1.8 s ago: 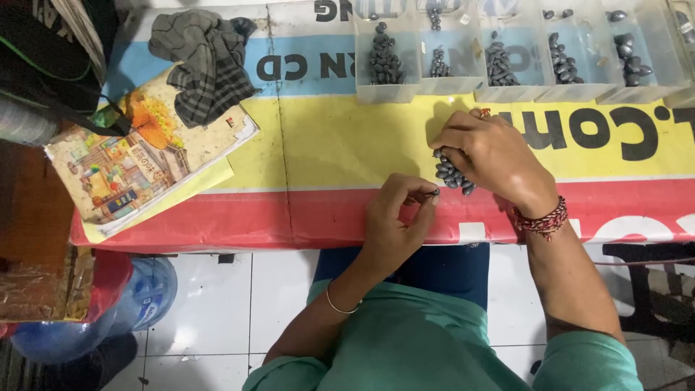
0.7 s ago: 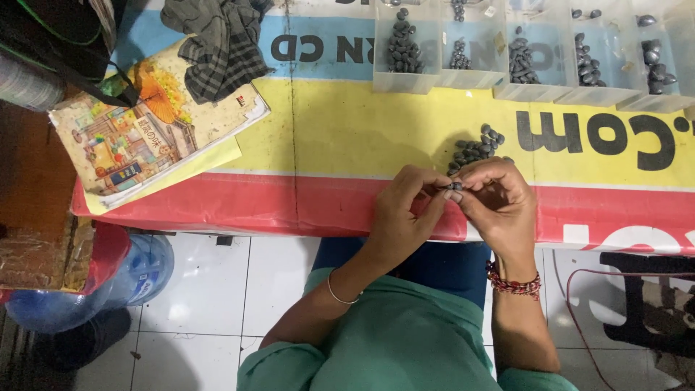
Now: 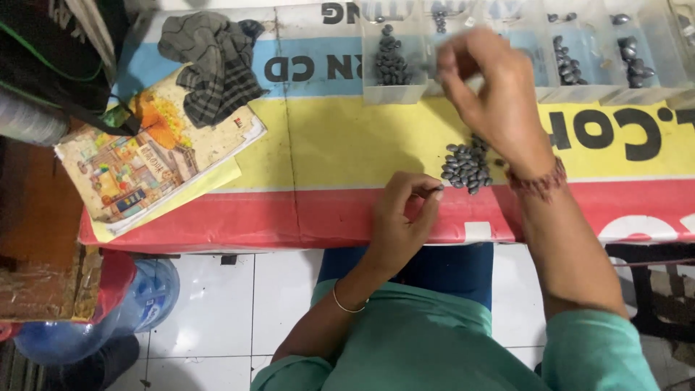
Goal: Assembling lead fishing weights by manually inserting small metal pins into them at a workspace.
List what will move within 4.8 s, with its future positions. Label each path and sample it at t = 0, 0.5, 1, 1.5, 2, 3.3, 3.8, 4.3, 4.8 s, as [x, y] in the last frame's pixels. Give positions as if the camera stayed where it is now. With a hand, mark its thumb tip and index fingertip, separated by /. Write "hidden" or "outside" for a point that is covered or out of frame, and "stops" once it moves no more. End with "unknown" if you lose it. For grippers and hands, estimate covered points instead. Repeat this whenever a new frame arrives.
dark grey oval lead weight: hidden hidden [450, 188] [451, 192] [444, 165] hidden hidden hidden hidden
right hand: [450, 62]/[444, 66] [450, 182]/[450, 183] [454, 196]/[455, 186] [452, 197]/[457, 186] [439, 172]/[442, 165] [452, 151]/[450, 145] [453, 192]/[454, 180] [447, 188]/[454, 174] [447, 189]/[458, 175]

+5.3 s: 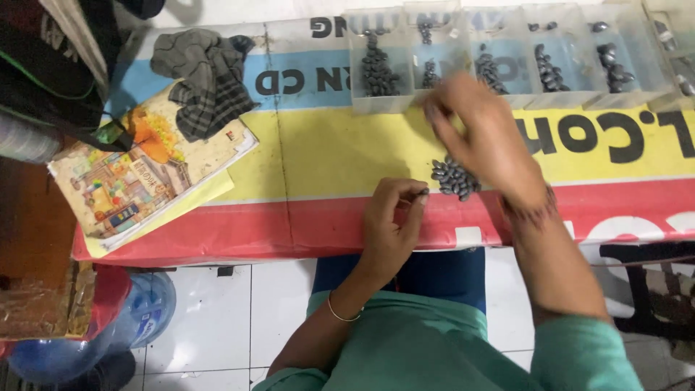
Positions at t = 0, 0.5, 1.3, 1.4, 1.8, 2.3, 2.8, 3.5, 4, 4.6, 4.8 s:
dark grey oval lead weight: [424, 191] [428, 192] [433, 195] [433, 196] [434, 198] [431, 197] [431, 194] [433, 196] [436, 197] [436, 206] [429, 196]
dark grey oval lead weight: hidden hidden [441, 196] [440, 196] [441, 196] [430, 81] hidden hidden hidden hidden hidden
dark grey oval lead weight: hidden hidden hidden hidden hidden hidden hidden [440, 195] [443, 197] [429, 110] hidden
left hand: [422, 197]/[425, 189] [426, 196]/[428, 188] [429, 196]/[431, 190] [428, 198]/[432, 191] [431, 199]/[432, 192] [432, 202]/[431, 195] [430, 198]/[430, 191] [431, 198]/[432, 191] [433, 200]/[435, 194] [434, 207]/[437, 200] [427, 202]/[427, 193]
right hand: [431, 107]/[433, 113] [435, 181]/[434, 177] [440, 197]/[445, 195] [438, 197]/[445, 193] [438, 199]/[445, 193] [432, 85]/[426, 67] [432, 165]/[440, 161] [441, 199]/[444, 185] [441, 200]/[446, 187] [424, 107]/[426, 103] [427, 82]/[425, 86]

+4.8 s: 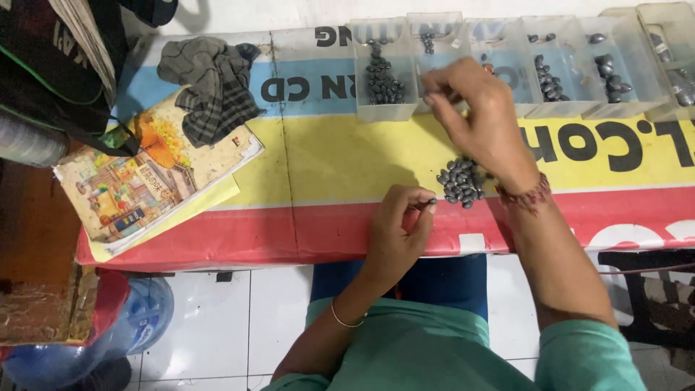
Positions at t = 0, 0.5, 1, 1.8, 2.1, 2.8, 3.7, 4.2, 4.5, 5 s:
dark grey oval lead weight: [432, 201] [437, 202] [434, 200] [415, 189] [401, 189] [435, 201] [437, 202] [434, 201] [435, 199] [421, 189]
dark grey oval lead weight: hidden hidden hidden hidden hidden [442, 198] [443, 198] [434, 94] hidden hidden
left hand: [430, 207]/[431, 198] [435, 206]/[437, 197] [432, 205]/[434, 196] [414, 193]/[415, 185] [400, 192]/[398, 185] [433, 205]/[435, 197] [434, 206]/[436, 197] [433, 207]/[433, 198] [435, 205]/[437, 196] [418, 194]/[420, 185]
right hand: [430, 89]/[428, 93] [439, 185]/[441, 182] [439, 189]/[439, 184] [443, 197]/[436, 194] [407, 213]/[401, 205] [442, 202]/[450, 189] [435, 201]/[440, 195] [439, 95]/[438, 106] [450, 138]/[441, 140] [437, 197]/[433, 192]

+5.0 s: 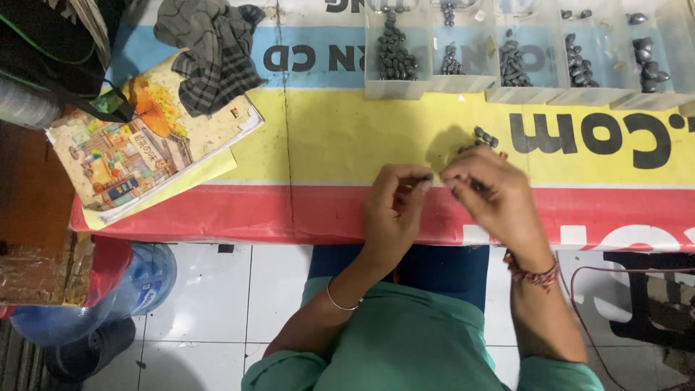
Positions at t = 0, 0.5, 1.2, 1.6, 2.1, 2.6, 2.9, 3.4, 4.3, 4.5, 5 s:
dark grey oval lead weight: [428, 176] [399, 166] [410, 170] [441, 193] [444, 197] [436, 188] [431, 187] [440, 192] stops
dark grey oval lead weight: hidden hidden [430, 190] [451, 187] [451, 193] [452, 146] hidden hidden hidden hidden hidden
dark grey oval lead weight: hidden hidden hidden hidden hidden hidden hidden hidden [448, 189] [448, 190] [448, 110]
left hand: [425, 181]/[428, 172] [398, 172]/[396, 162] [408, 175]/[406, 167] [440, 198]/[441, 188] [442, 198]/[446, 190] [435, 193]/[435, 185] [431, 192]/[431, 186] [441, 197]/[439, 190] [436, 194]/[438, 187] [436, 194]/[437, 187] [440, 198]/[439, 190]
right hand: [445, 185]/[441, 179] [397, 209]/[392, 205] [428, 196]/[437, 186] [454, 189]/[462, 184] [451, 195]/[456, 187] [449, 151]/[453, 145] [464, 62]/[475, 69] [469, 153]/[468, 154] [444, 195]/[460, 184] [441, 195]/[456, 182] [447, 106]/[447, 101]

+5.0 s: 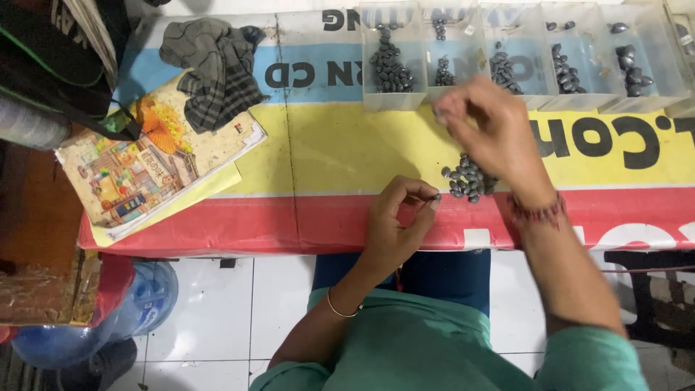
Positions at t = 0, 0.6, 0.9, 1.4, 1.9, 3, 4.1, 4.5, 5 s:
dark grey oval lead weight: hidden hidden [446, 178] [462, 195] [490, 183] [478, 192] [495, 187] [481, 193] [466, 197]
left hand: [437, 202]/[435, 194] [436, 198]/[436, 191] [434, 196]/[435, 189] [420, 127]/[426, 122] [407, 109]/[422, 111] [462, 194]/[468, 184] [450, 186]/[453, 184] [461, 196]/[465, 184] [458, 201]/[459, 190]
right hand: [439, 114]/[439, 109] [450, 176]/[446, 173] [444, 185]/[447, 177] [462, 197]/[469, 190] [491, 187]/[498, 180] [479, 194]/[487, 189] [495, 188]/[505, 187] [480, 193]/[489, 190] [464, 199]/[470, 193]

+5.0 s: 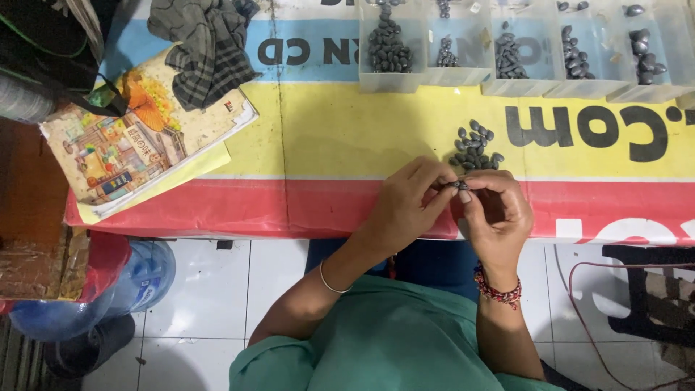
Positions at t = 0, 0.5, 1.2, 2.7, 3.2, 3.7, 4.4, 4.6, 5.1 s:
dark grey oval lead weight: [463, 186] [473, 185] [498, 182] [495, 180] [499, 180] [470, 184] [494, 181] [490, 180] [486, 179]
dark grey oval lead weight: [455, 185] [429, 150] hidden hidden hidden hidden hidden hidden hidden
left hand: [455, 190]/[456, 178] [431, 156]/[432, 146] [446, 164]/[450, 160] [408, 62]/[406, 47] [453, 184]/[454, 171] [461, 183]/[468, 172] [413, 69]/[414, 48] [450, 119]/[457, 111] [467, 152]/[470, 146]
right hand: [461, 188]/[468, 182] [473, 187]/[482, 184] [501, 182]/[514, 183] [498, 183]/[507, 182] [503, 183]/[513, 182] [468, 185]/[475, 180] [497, 182]/[506, 180] [494, 182]/[500, 181] [487, 180]/[495, 178]

